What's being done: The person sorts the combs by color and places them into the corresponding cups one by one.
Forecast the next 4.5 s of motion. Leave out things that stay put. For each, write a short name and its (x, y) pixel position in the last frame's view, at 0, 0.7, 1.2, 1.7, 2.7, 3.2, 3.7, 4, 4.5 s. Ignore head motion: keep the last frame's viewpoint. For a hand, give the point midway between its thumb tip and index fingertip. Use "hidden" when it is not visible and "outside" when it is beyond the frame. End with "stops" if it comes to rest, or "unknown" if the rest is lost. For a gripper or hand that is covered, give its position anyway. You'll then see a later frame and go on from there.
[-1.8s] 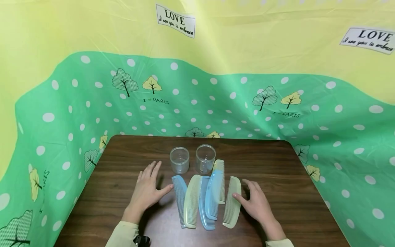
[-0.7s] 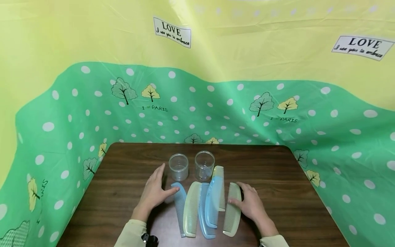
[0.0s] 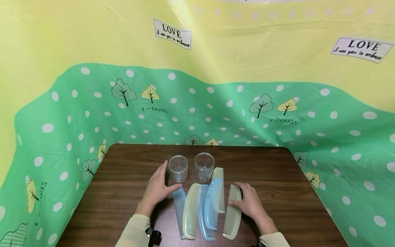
pale green fine-tooth comb: (233, 213) (233, 214) (237, 216) (237, 215) (235, 209) (229, 198) (218, 185) (212, 179) (208, 167)
right hand: (238, 194) (238, 194) (243, 195) (245, 191) (247, 184) (246, 175) (239, 166) (235, 161) (231, 154)

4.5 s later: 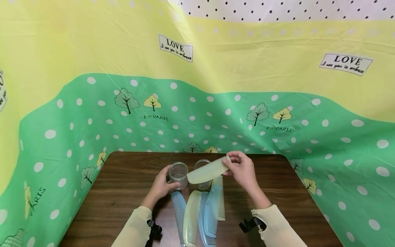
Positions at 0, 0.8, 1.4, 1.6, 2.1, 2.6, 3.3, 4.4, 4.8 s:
pale green fine-tooth comb: (209, 172) (197, 166) (191, 166) (188, 167) (186, 168) stops
right hand: (230, 159) (219, 155) (209, 155) (206, 155) (201, 154) (197, 155) (201, 155) (223, 163) (226, 169)

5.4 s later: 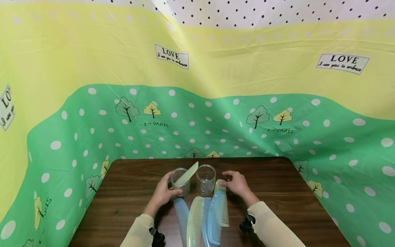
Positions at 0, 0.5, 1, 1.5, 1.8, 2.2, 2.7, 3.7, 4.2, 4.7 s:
pale green wide-tooth comb: (222, 202) (222, 202) (222, 202) (222, 203) (221, 203) (222, 203) (227, 202) (232, 202) (231, 199) (230, 196)
right hand: (228, 179) (227, 182) (226, 182) (224, 182) (224, 183) (225, 183) (232, 181) (239, 178) (241, 175) (242, 175)

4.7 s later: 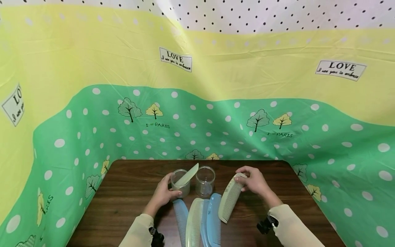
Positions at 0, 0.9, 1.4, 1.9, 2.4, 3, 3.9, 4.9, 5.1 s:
pale green wide-tooth comb: (230, 198) (223, 191) (215, 184) (210, 180) (206, 177) (201, 175) (196, 172) (192, 172) (190, 174)
right hand: (242, 176) (239, 172) (236, 171) (232, 167) (227, 164) (220, 164) (216, 162) (209, 163) (207, 164)

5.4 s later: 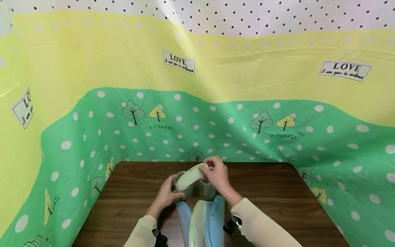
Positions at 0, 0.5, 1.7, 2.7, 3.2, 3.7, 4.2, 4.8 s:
right hand: (207, 165) (205, 165) (201, 167) (208, 174) (208, 180) (209, 183) (209, 188) (204, 196)

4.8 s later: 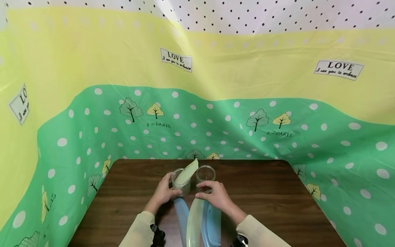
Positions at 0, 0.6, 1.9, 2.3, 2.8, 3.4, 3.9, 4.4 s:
pale green comb: (195, 224) (195, 224) (194, 222) (192, 223) (193, 225) (196, 222) (200, 221) (202, 214)
right hand: (201, 192) (200, 197) (200, 202) (200, 204) (203, 202) (206, 198) (211, 198) (215, 194)

